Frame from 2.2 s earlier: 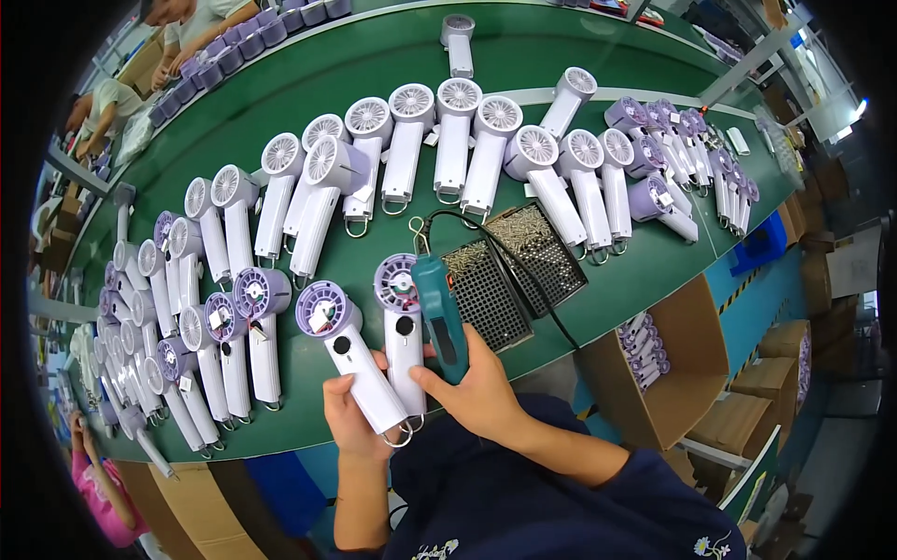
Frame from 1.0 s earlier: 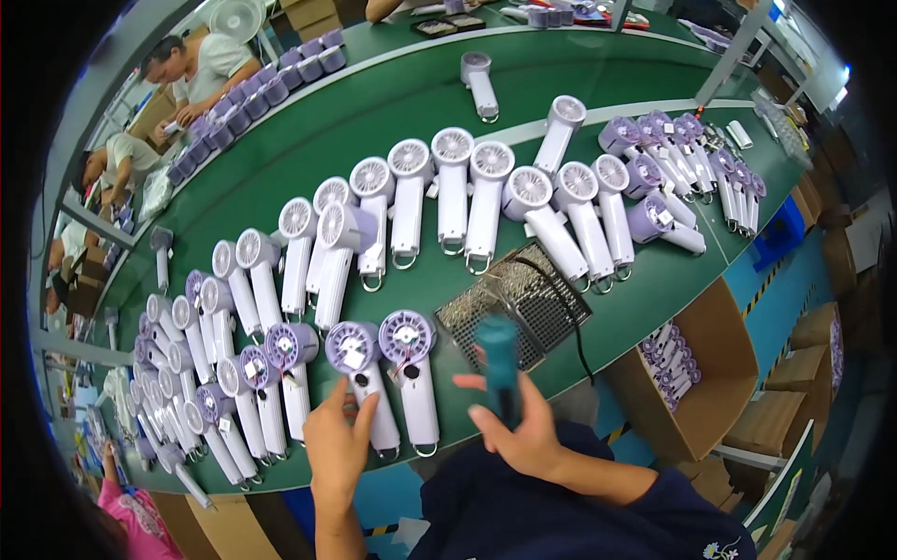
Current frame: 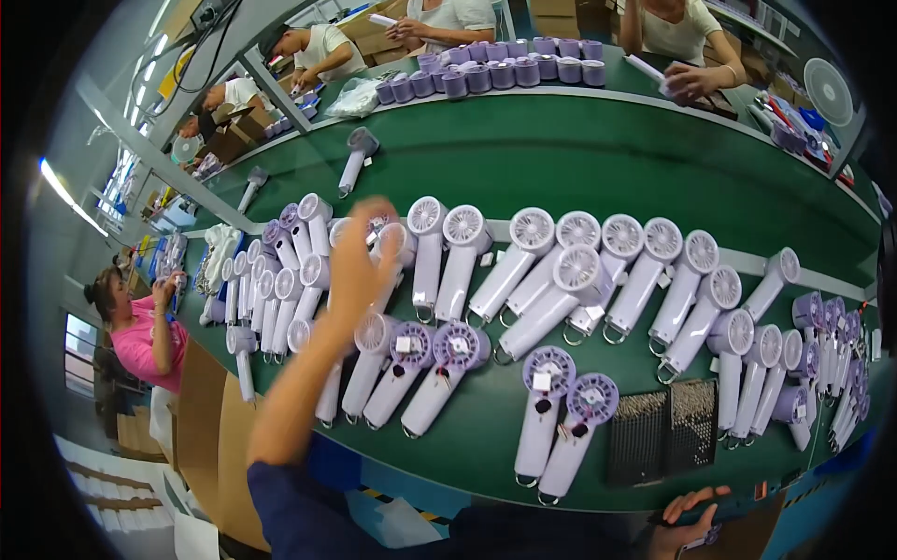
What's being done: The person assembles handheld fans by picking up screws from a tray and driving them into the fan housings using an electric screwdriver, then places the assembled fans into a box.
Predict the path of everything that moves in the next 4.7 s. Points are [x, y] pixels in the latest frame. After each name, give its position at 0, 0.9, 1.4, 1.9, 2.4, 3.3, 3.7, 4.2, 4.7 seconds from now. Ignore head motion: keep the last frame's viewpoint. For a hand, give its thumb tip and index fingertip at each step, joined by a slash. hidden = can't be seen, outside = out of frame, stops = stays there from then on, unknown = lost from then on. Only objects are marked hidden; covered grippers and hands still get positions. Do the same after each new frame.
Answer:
teal electric screwdriver: [708, 510] [713, 498] [782, 525] [782, 478] [778, 448] [761, 483] [670, 489] [681, 468] [748, 501]
lilac handheld fan with white grille: [355, 161] [376, 254] [369, 274] [395, 280] stops
left hand: [387, 239]/[376, 213] [352, 281]/[352, 242] [345, 298]/[349, 266] [551, 499]/[547, 446] [545, 513]/[547, 474] [575, 515]/[583, 483] [579, 513]/[589, 483] [580, 515]/[595, 483] [572, 508]/[581, 479]
right hand: [718, 501]/[721, 480] [717, 494]/[720, 471] outside/[794, 495] [767, 531]/[765, 440] [776, 504]/[759, 415] [764, 534]/[760, 452] [671, 549]/[659, 455] [683, 524]/[652, 431] [739, 554]/[729, 465]

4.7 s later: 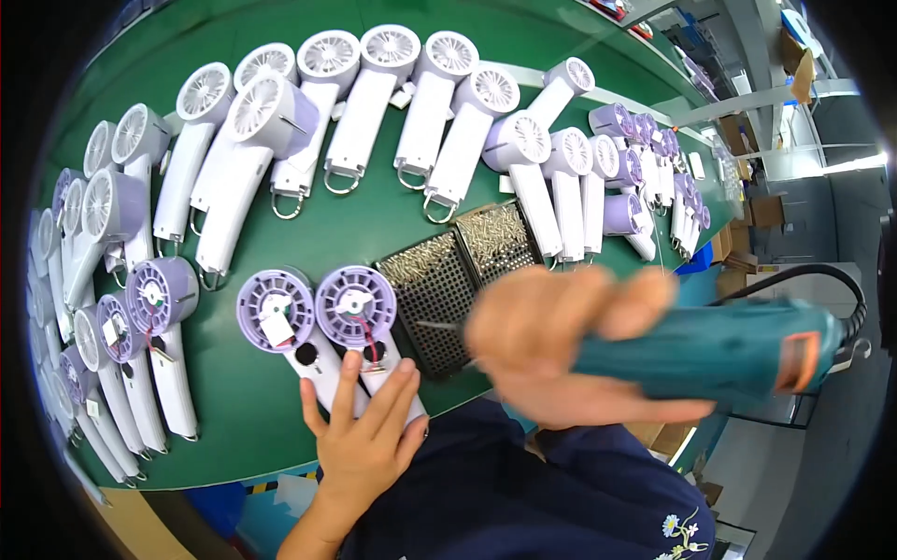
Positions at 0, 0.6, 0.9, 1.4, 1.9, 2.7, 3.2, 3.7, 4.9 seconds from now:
teal electric screwdriver: [687, 353] [659, 262] [654, 247] [675, 270] [680, 369] [656, 402] [571, 369] [551, 356] [439, 132]
left hand: [418, 418]/[405, 379] [405, 421]/[389, 386] [406, 421]/[389, 387] [400, 435]/[388, 412] [458, 421]/[450, 407] [440, 423]/[423, 401] [405, 423]/[394, 398] [411, 423]/[403, 398] [403, 412]/[422, 387]
right hand: [701, 420]/[634, 310] [683, 327]/[614, 229] [686, 306]/[617, 220] [710, 329]/[653, 239] [733, 396]/[660, 359] [716, 424]/[606, 402] [638, 464]/[460, 287] [627, 482]/[429, 286] [482, 232]/[328, 168]

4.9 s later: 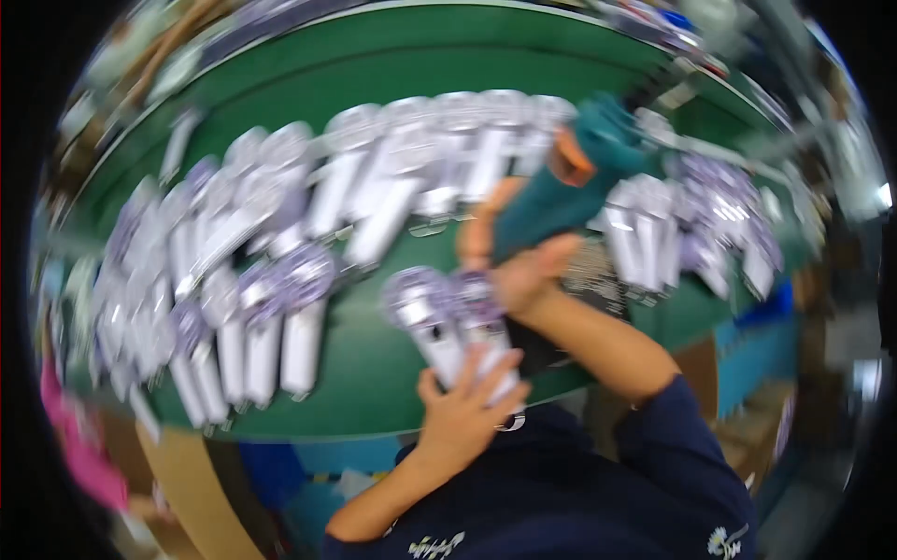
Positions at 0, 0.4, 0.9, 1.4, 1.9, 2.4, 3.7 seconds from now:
teal electric screwdriver: [561, 189] [724, 304] [711, 289] [712, 295] [637, 319] [575, 335] [701, 315]
open handheld fan with white square module: [437, 339] [437, 339] [437, 339] [437, 339] [437, 339] [437, 339] [441, 363]
left hand: [496, 410]/[519, 387] [488, 425]/[505, 414] [495, 423]/[505, 412] [500, 419]/[512, 407] [513, 412]/[523, 397] [517, 417]/[524, 398] [434, 334]/[393, 285]
right hand: [587, 255]/[479, 204] [736, 357]/[689, 277] [726, 344]/[671, 261] [731, 353]/[676, 264] [694, 379]/[606, 289] [596, 386]/[522, 309] [721, 378]/[609, 294]

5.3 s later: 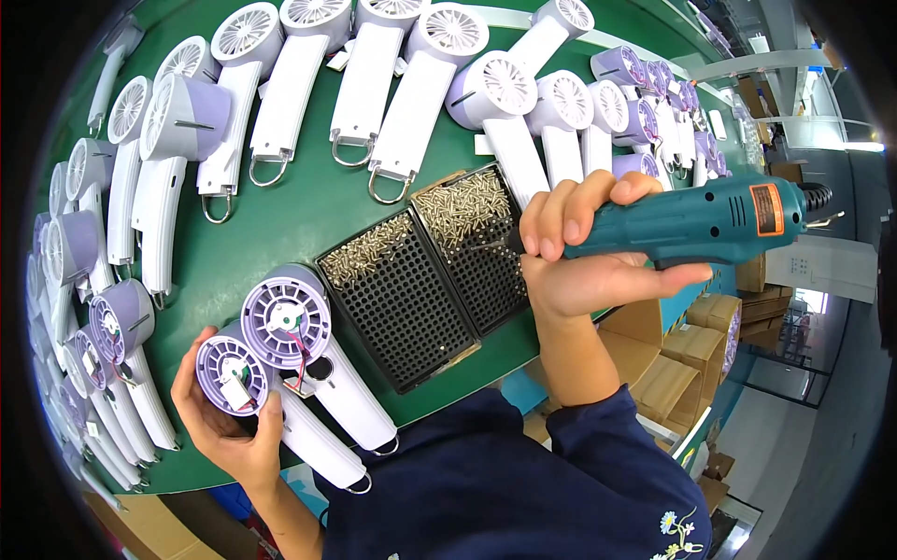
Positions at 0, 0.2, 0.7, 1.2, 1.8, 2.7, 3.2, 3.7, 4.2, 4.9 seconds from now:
teal electric screwdriver: [673, 225] [687, 263] [627, 555] outside [346, 558] [744, 299] [693, 251] [673, 209] [672, 206] [749, 383]
open handheld fan with white square module: [287, 417] [288, 415] [299, 413] [292, 415] [307, 411] [279, 406] [278, 412] [280, 411] [282, 410] [298, 402]
left hand: [270, 390]/[191, 341] [271, 389]/[195, 340] [295, 388]/[218, 339] [293, 388]/[215, 339] [315, 393]/[239, 334] [270, 361]/[204, 307] [257, 367]/[191, 322] [265, 371]/[192, 323] [266, 370]/[191, 320] [303, 365]/[222, 325]
right hand: [714, 290]/[625, 186] [699, 341]/[610, 215] outside outside/[191, 512] outside/[261, 453] [753, 372]/[695, 242] [708, 324]/[633, 205] [715, 273]/[629, 173] [716, 264]/[628, 168] [797, 477]/[793, 317]

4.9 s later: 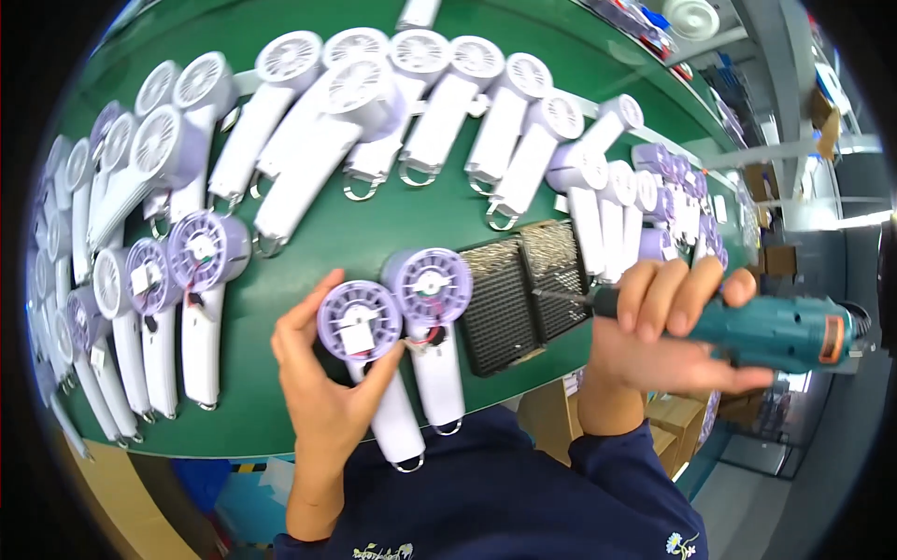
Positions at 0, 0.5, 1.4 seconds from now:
teal electric screwdriver: [729, 325] [540, 381] [496, 328]
left hand: [391, 347]/[328, 291] [399, 352]/[337, 300] [409, 362]/[352, 299]
right hand: [772, 387]/[742, 283] [610, 510]/[428, 304] [518, 411]/[380, 287]

